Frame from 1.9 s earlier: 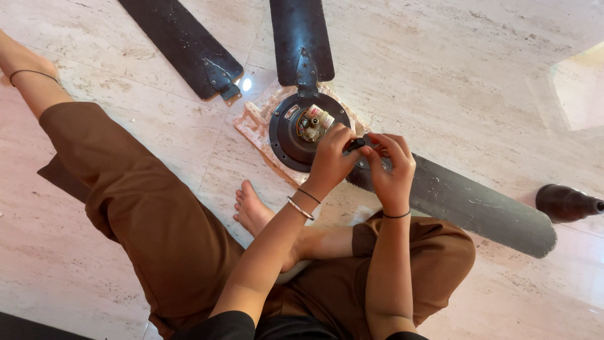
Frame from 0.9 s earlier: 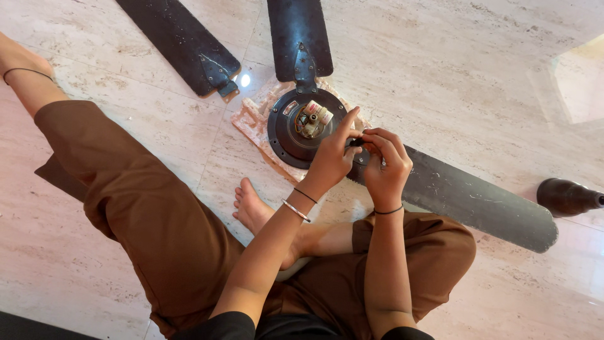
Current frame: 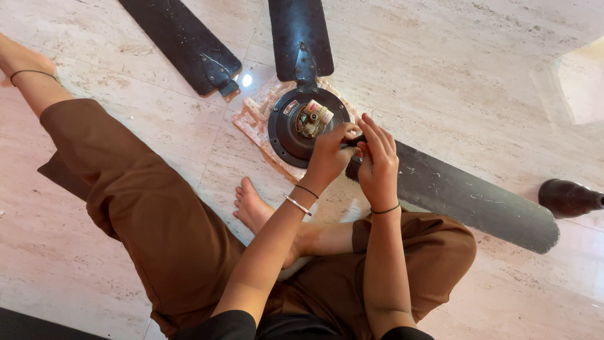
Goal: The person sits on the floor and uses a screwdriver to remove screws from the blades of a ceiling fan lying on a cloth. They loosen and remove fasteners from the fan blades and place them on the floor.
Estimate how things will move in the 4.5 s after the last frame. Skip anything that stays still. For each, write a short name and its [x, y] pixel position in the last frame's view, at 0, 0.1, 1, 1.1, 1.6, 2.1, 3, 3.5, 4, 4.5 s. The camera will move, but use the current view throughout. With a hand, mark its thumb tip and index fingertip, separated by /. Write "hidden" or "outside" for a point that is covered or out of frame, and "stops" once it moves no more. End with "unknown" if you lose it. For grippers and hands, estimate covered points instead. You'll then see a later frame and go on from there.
left hand: [354, 147]/[356, 129] [358, 153]/[353, 132] [342, 150]/[350, 136] [339, 147]/[347, 135] [344, 149]/[350, 140] [348, 147]/[353, 141] [314, 191]/[317, 187] [306, 191]/[320, 182] [309, 188]/[317, 182] [311, 188]/[314, 188]
right hand: [370, 148]/[360, 123] [371, 143]/[364, 128] [370, 138]/[370, 125] [370, 138]/[370, 127] [372, 146]/[362, 134] [359, 144]/[360, 132] [366, 137]/[363, 128] [365, 137]/[362, 129] [360, 139]/[361, 134] [345, 150]/[348, 146]

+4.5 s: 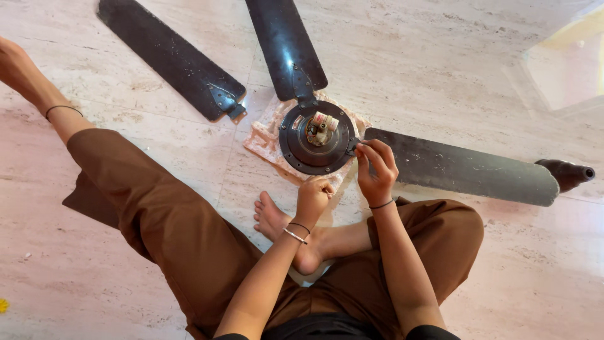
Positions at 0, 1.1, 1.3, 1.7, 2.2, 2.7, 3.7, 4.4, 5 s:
left hand: [326, 193]/[329, 192] [329, 194]/[331, 192] [330, 194]/[330, 191] [329, 195]/[330, 192] [353, 194]/[343, 155] [337, 184]/[343, 170] [332, 186]/[343, 172] stops
right hand: [357, 149]/[361, 144] [372, 145]/[378, 138] [366, 144]/[375, 136] [378, 142]/[388, 133] [366, 146]/[372, 140] [372, 144]/[375, 140] [377, 149]/[378, 138] [375, 143]/[382, 135] [375, 142]/[384, 131]

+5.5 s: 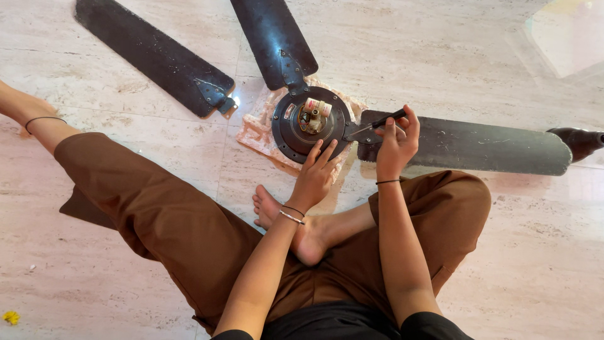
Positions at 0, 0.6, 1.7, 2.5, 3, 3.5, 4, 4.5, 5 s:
black-handled screwdriver: [374, 125] [377, 123] [369, 128] [363, 129] [364, 130] [363, 136] [358, 187] [344, 203] [330, 214]
left hand: [330, 174]/[339, 158] [340, 160]/[344, 140] [352, 141]/[353, 119] [351, 143]/[353, 121] stops
right hand: [392, 120]/[405, 106] [396, 121]/[409, 107] [382, 126]/[388, 115] [370, 128]/[374, 119] [375, 129]/[373, 120] [375, 139]/[364, 126] [379, 138]/[373, 130] [332, 194]/[349, 184] [333, 208]/[333, 197]

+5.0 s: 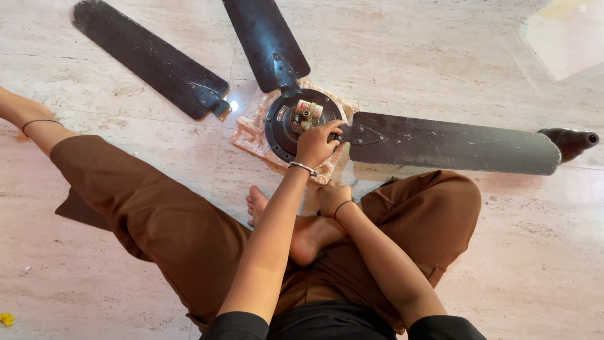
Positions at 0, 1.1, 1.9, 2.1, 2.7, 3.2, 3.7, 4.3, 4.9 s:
black-handled screwdriver: [321, 212] [317, 212] [373, 138] [367, 134] [362, 129] [359, 130] [398, 151] [386, 167] [379, 177]
right hand: [325, 206]/[325, 196] [326, 213]/[322, 209] [384, 128]/[389, 127] [377, 129]/[382, 123] [374, 126]/[379, 118] [375, 129]/[376, 115] [430, 132]/[417, 131] [338, 197]/[340, 195] [350, 190]/[350, 190]

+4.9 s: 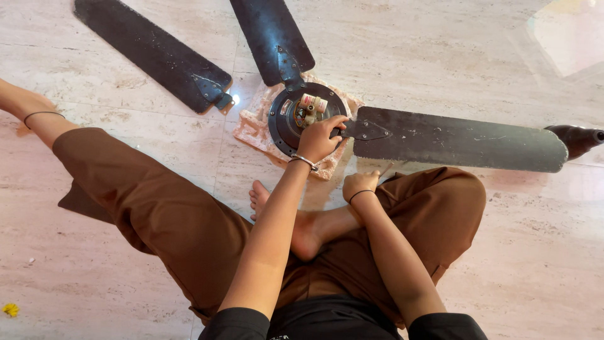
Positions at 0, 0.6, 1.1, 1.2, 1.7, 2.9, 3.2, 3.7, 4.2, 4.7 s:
black-handled screwdriver: [382, 173] [362, 138] [365, 122] [361, 122] [360, 124] [357, 124] [352, 125] [351, 126] [354, 125] [349, 123]
right hand: [353, 185]/[352, 185] [367, 132]/[368, 119] [376, 117]/[384, 108] [370, 118]/[379, 111] [365, 119]/[377, 114] [372, 122]/[371, 107] [360, 120]/[361, 112] [358, 120]/[361, 113] [358, 120]/[362, 113] [356, 124]/[356, 114]

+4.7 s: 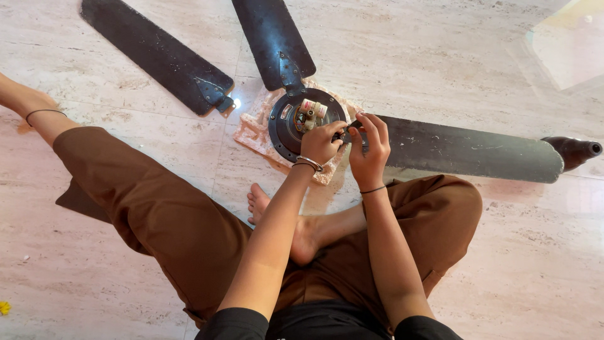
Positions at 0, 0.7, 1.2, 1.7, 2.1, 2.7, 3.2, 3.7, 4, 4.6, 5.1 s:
black-handled screwdriver: [350, 127] [433, 133] [508, 155] [503, 151] [430, 127] [365, 117] [365, 120] [361, 121] [357, 121] [363, 115] [358, 121]
left hand: [340, 140]/[346, 125] [345, 141]/[346, 130] [366, 190]/[364, 186] [381, 189]/[379, 183] [360, 205]/[357, 212] [331, 212]/[330, 200] [325, 204]/[330, 183] [332, 206]/[334, 180] [337, 207]/[331, 174] stops
right hand: [357, 129]/[357, 118] [463, 139]/[482, 133] [537, 173]/[561, 171] [532, 170]/[555, 168] [453, 128]/[472, 121] [381, 116]/[387, 99] [382, 116]/[384, 103] [368, 114]/[372, 103] [365, 115]/[365, 106] [374, 106]/[368, 98] [363, 113]/[362, 106]

